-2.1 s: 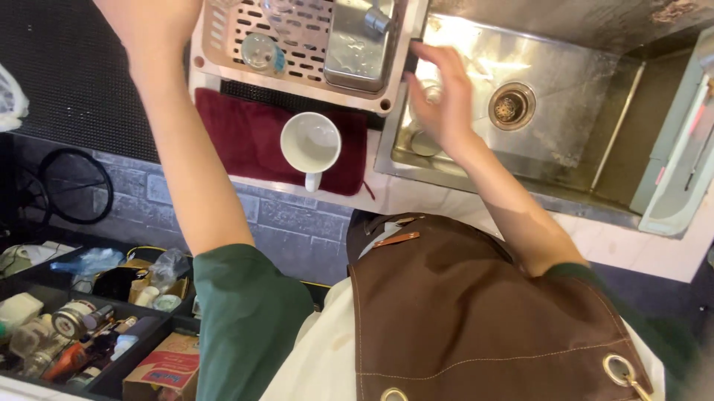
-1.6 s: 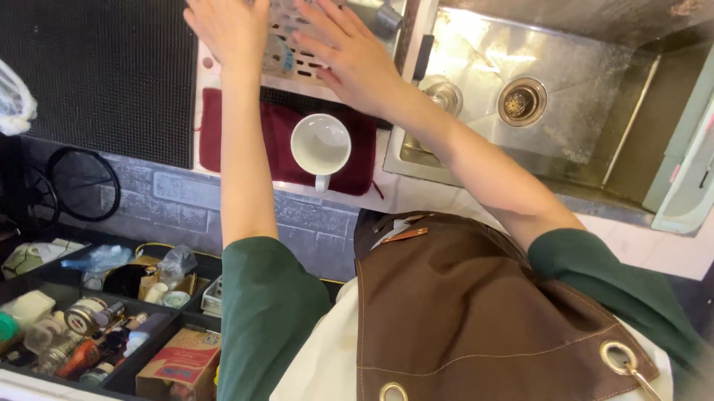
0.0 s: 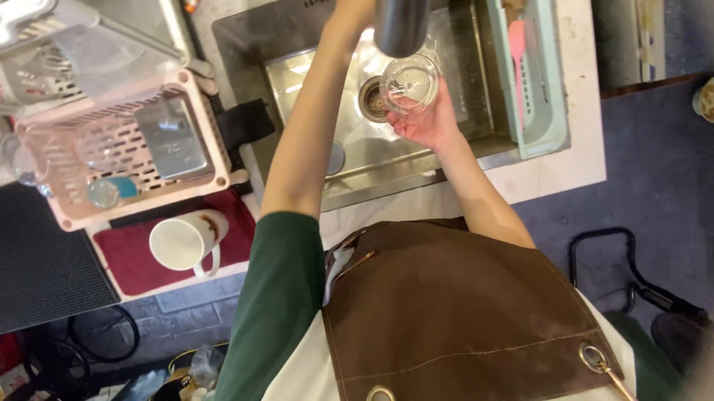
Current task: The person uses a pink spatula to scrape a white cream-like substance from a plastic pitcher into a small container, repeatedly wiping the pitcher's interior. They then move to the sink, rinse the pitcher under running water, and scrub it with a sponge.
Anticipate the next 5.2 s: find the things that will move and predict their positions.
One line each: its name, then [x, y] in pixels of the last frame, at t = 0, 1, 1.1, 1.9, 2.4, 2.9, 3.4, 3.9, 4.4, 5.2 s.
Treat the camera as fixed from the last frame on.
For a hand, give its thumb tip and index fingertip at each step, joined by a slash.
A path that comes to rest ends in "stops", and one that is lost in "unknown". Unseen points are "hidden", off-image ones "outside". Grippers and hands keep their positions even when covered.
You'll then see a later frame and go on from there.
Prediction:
clear plastic jar: [409, 86] [398, 91] [403, 88] [408, 86] [402, 72] [418, 76] [407, 56] [394, 64] [399, 57] [418, 61]
dark red scrubbing sponge: hidden hidden hidden [399, 60] [397, 79] [386, 70] [366, 64] [344, 69] [349, 71] [405, 53]
right hand: [439, 70]/[391, 86] [433, 76]/[384, 95] [435, 72]/[387, 92] [425, 70]/[396, 77] [426, 54]/[410, 57] [404, 95]/[410, 38] [420, 55]/[430, 37] [416, 80]/[400, 35] [433, 49]/[398, 38] [422, 62]/[420, 37]

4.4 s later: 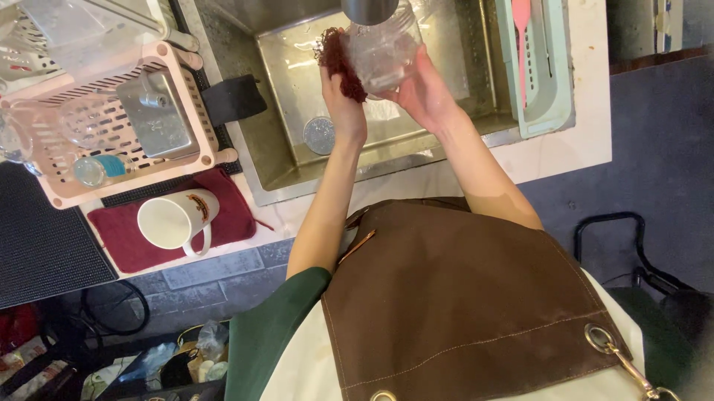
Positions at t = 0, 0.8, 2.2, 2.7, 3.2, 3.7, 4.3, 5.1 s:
clear plastic jar: [385, 52] [406, 55] [389, 38] [380, 50] [389, 45] [382, 52] [398, 52] [392, 48]
dark red scrubbing sponge: [340, 65] [394, 46] [384, 47] [349, 52] [392, 64] [385, 60] stops
left hand: [340, 69]/[335, 35] [379, 50]/[381, 13] [393, 16]/[395, 6] [357, 3]/[371, 2] [396, 37]/[401, 26] [388, 68]/[398, 50] [375, 46]/[373, 45] [382, 43]/[379, 33]
right hand: [425, 40]/[389, 28] [414, 53]/[414, 24] [411, 13]/outside [390, 68]/outside [407, 6]/[389, 2] [418, 21]/outside [413, 23]/outside [408, 26]/outside

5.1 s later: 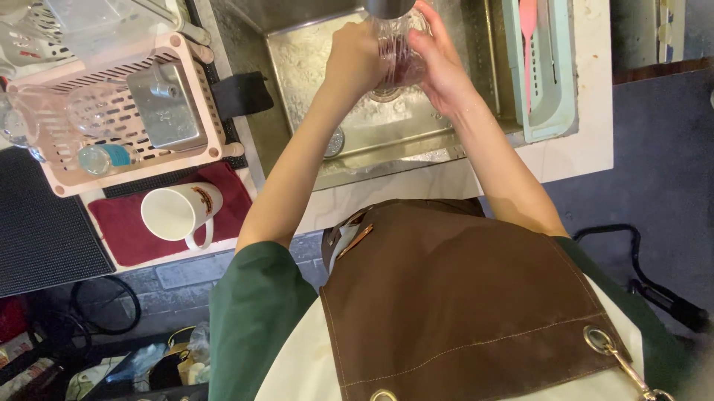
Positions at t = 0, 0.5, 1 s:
left hand: [389, 48]/[386, 38] [405, 61]/[404, 45] [396, 48]/[399, 43]
right hand: [416, 32]/[414, 3] [429, 18]/[408, 9] [411, 22]/[406, 1]

